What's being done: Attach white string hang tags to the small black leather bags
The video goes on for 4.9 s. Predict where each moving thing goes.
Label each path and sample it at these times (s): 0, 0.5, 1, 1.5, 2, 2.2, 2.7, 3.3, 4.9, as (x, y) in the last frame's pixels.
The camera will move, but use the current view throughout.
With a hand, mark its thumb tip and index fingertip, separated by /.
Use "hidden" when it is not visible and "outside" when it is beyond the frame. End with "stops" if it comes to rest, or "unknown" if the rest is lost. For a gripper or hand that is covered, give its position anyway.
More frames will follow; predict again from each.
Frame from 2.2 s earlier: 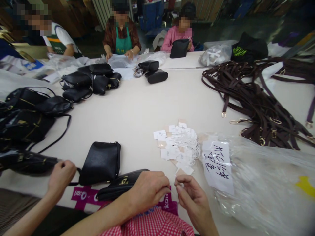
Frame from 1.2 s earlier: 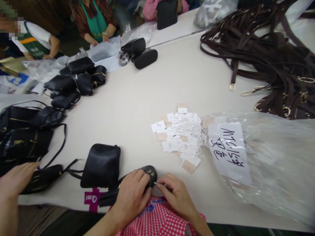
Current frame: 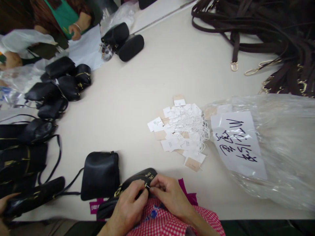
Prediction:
small black leather bag: (127, 190) (124, 192) (124, 201) (122, 206) (104, 220) stops
left hand: (142, 194)/(149, 192) (145, 199)/(150, 195) (139, 187)/(146, 194) (142, 193)/(141, 202) (141, 175)/(143, 182) (146, 177)/(146, 184) (150, 183)/(150, 184) (152, 187)/(155, 190) (146, 188)/(154, 179)
right hand: (152, 191)/(150, 191) (149, 189)/(150, 185) (148, 191)/(148, 191) (148, 197)/(147, 196) (154, 175)/(154, 168) (154, 179)/(155, 175) (163, 182)/(162, 184) (157, 187)/(158, 187) (154, 181)/(152, 183)

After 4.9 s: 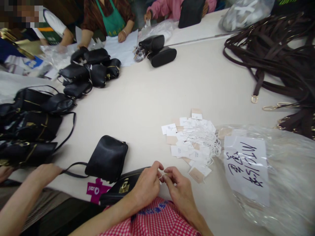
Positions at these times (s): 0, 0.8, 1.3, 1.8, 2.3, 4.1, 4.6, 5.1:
small black leather bag: (125, 187) (125, 187) hidden hidden (115, 82) stops
small black leather bag: (107, 159) (107, 159) (108, 157) (114, 156) (121, 159) (135, 164) (137, 169) (133, 170)
white string hang tag: (162, 176) hidden hidden hidden (111, 101) stops
left hand: (156, 180)/(165, 174) (158, 182)/(164, 179) (106, 163)/(103, 148) (97, 172)/(98, 160) (101, 164)/(108, 158) (122, 168)/(124, 155) (126, 181)/(120, 164) (116, 181)/(109, 167)
right hand: (164, 176)/(162, 177) (163, 179)/(162, 184) unknown

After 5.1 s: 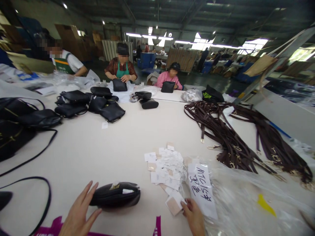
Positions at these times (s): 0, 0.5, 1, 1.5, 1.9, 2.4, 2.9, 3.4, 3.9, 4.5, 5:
white string hang tag: (174, 204) (174, 209) (174, 205) (171, 214) (168, 225) outside (166, 233) (147, 222) (145, 217) (150, 194) (144, 191)
left hand: (97, 205)/(96, 185) (101, 199)/(104, 182) (102, 200)/(104, 182) (102, 200)/(104, 182) (105, 205)/(109, 181) (149, 235)/outside (129, 224)/(129, 235) (138, 216)/(139, 225) (141, 210)/(140, 217) (137, 199)/(140, 191) (140, 190)/(145, 189)
right hand: (182, 200)/(184, 201) (182, 207)/(183, 203) (182, 201)/(182, 199) unknown

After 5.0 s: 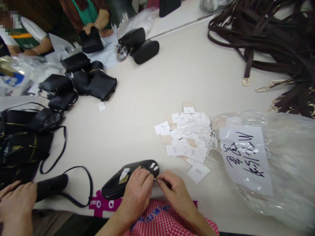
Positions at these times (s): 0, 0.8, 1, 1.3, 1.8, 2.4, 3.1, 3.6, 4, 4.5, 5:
white string hang tag: (156, 179) (154, 180) (153, 180) (153, 180) hidden hidden hidden (152, 188) (152, 185) (151, 181) (150, 177)
left hand: (150, 182)/(156, 179) (148, 181)/(155, 181) (148, 181)/(155, 181) (148, 183)/(155, 185) (148, 190)/(154, 192) (149, 192)/(155, 193) (150, 193)/(154, 194) (147, 191)/(152, 192) (147, 191)/(152, 192) (147, 190)/(152, 192) (145, 184)/(149, 181)
right hand: (158, 180)/(155, 185) (158, 180)/(153, 183) (157, 179)/(151, 183) (155, 181)/(152, 180) (155, 184)/(151, 182) (151, 181)/(151, 185) (151, 182)/(150, 186) (153, 182)/(148, 185) (149, 180)/(150, 187) (149, 181)/(147, 187) (151, 168)/(152, 174)

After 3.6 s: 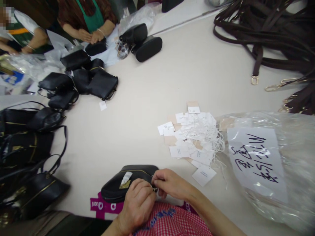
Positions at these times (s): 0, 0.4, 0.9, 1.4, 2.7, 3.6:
small black leather bag: (130, 182) (129, 182) (129, 183) (128, 184) (123, 196) (123, 196)
white string hang tag: (157, 191) (156, 189) (156, 185) (155, 181) (157, 210) (161, 197)
left hand: (152, 196)/(157, 197) (152, 196)/(157, 197) (152, 195)/(157, 196) (150, 188)/(154, 186) (154, 203)/(154, 210) (157, 200)/(158, 206)
right hand: (157, 186)/(152, 189) (153, 183)/(154, 191) (153, 185)/(152, 191) (156, 171)/(157, 178) (162, 206)/(163, 189) (163, 200)/(169, 190)

